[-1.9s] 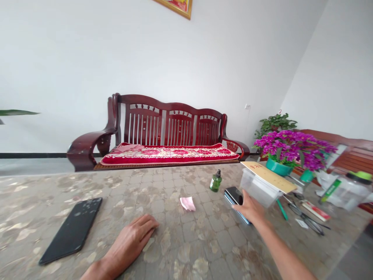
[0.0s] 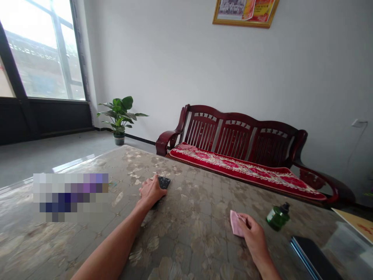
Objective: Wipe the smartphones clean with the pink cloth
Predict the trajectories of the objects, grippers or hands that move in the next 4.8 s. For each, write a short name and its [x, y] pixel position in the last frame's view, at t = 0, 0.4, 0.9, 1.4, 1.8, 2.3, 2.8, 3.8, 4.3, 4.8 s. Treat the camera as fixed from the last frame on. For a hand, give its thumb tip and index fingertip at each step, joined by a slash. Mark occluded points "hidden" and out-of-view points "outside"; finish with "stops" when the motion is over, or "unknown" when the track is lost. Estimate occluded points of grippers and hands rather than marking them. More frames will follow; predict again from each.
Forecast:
smudged black smartphone: [158, 191] [160, 193] [186, 212] [205, 229] [209, 232] stops
small pink cloth: [237, 223] [237, 223] [237, 224] [236, 222] [234, 216] [214, 224] [213, 227] [211, 225] [219, 208] [209, 219]
left hand: [164, 191]/[157, 176] [165, 194]/[159, 177] [193, 213]/[188, 196] [208, 234]/[205, 215] [196, 265]/[209, 237] [198, 257]/[207, 243] [202, 257]/[206, 252] [200, 254]/[212, 242] [202, 255]/[209, 247] [202, 255]/[208, 248]
right hand: [238, 217]/[236, 217] [237, 217]/[235, 217] [237, 218]/[235, 216] [237, 221]/[234, 214] [235, 217]/[233, 217] [219, 233]/[208, 229] [223, 237]/[209, 227] [217, 222]/[215, 212] [229, 213]/[227, 205] [218, 234]/[206, 219]

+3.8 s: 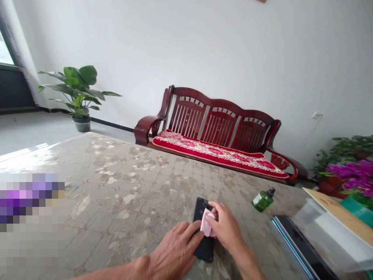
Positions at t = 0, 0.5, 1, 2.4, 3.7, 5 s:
smudged black smartphone: [203, 229] [203, 227] [203, 227] [196, 216] [193, 206] [193, 208]
small pink cloth: [207, 222] [217, 205] [207, 218] [198, 201] [194, 192] [194, 198]
left hand: [195, 254]/[207, 238] [197, 255]/[204, 244] [198, 254]/[203, 244] [187, 254]/[199, 232] [183, 232]/[196, 220] [186, 230]/[195, 225]
right hand: [211, 215]/[207, 205] [225, 206]/[221, 197] [213, 228]/[200, 215] [203, 209]/[191, 197] [197, 198]/[187, 189] [196, 205]/[187, 197]

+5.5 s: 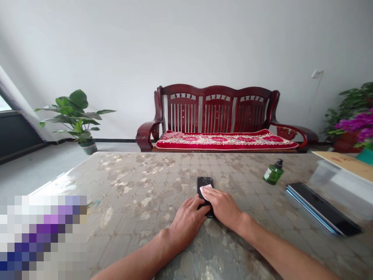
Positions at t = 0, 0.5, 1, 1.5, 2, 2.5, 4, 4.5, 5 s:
small pink cloth: [206, 191] [204, 182] [205, 185] [206, 188] [206, 183] [206, 183] [203, 183] [202, 182] [198, 184]
right hand: [210, 198]/[199, 191] [206, 184]/[196, 182] [210, 190]/[200, 183] [213, 193]/[202, 186] [213, 188]/[202, 181] [212, 187]/[201, 180] [209, 188]/[199, 181] [207, 187]/[198, 180] [202, 188]/[192, 183]

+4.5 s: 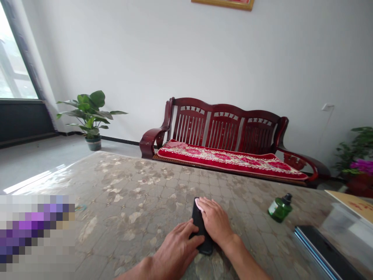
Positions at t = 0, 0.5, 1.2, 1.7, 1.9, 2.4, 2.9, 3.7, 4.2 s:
small pink cloth: [199, 204] [194, 205] [200, 206] [205, 207] [203, 216] [205, 213] [206, 215] [202, 210] [203, 212]
right hand: [204, 211]/[195, 200] [198, 211]/[188, 204] [207, 213]/[195, 203] [211, 213]/[200, 204] [211, 221]/[196, 213] [212, 218]/[199, 210] [214, 220]/[199, 212] [210, 216]/[196, 207] [211, 218]/[197, 210]

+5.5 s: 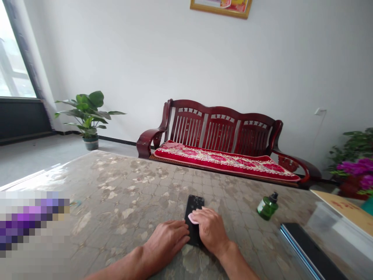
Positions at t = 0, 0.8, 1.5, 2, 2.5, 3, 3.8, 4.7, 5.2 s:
smudged black smartphone: [194, 219] [193, 219] [193, 222] [194, 212] [195, 211] [197, 209] [197, 213] stops
small pink cloth: [194, 218] [191, 217] [186, 229] [199, 214] [202, 206] [203, 209] [209, 207] [200, 212] [205, 218]
left hand: [190, 236]/[191, 241] [179, 214]/[189, 211] [189, 219]/[206, 213] [182, 226]/[185, 204] [190, 226]/[189, 201] [190, 223]/[187, 204] [191, 225]/[189, 206] stops
right hand: [197, 219]/[186, 216] [196, 217]/[185, 217] [189, 228]/[181, 231] [205, 213]/[196, 217] [207, 208]/[199, 207] [209, 217]/[198, 206] [212, 213]/[204, 203] [205, 221]/[195, 208] [216, 231]/[201, 213]

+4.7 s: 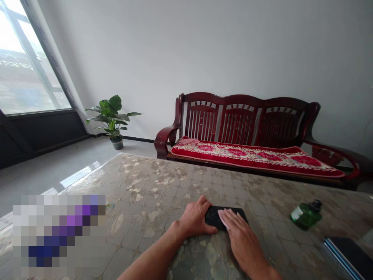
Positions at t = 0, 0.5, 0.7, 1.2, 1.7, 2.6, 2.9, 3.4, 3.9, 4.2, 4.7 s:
small pink cloth: [224, 216] [230, 224] [238, 223] [235, 224] [234, 222] [224, 210] [239, 217] [237, 216] [238, 216] [231, 221] [231, 220]
left hand: [216, 233]/[212, 210] [215, 230]/[213, 208] [214, 230]/[213, 209] [213, 230]/[213, 208] [213, 229]/[213, 208] [212, 229]/[213, 209] [212, 228]/[213, 208] stops
right hand: [230, 227]/[218, 212] [243, 239]/[225, 218] [249, 241]/[233, 219] [247, 242]/[231, 218] [247, 241]/[230, 217] [232, 221]/[219, 205] [253, 234]/[236, 213] [248, 230]/[232, 211] [249, 231]/[234, 211] [244, 239]/[227, 216] [244, 238]/[227, 216]

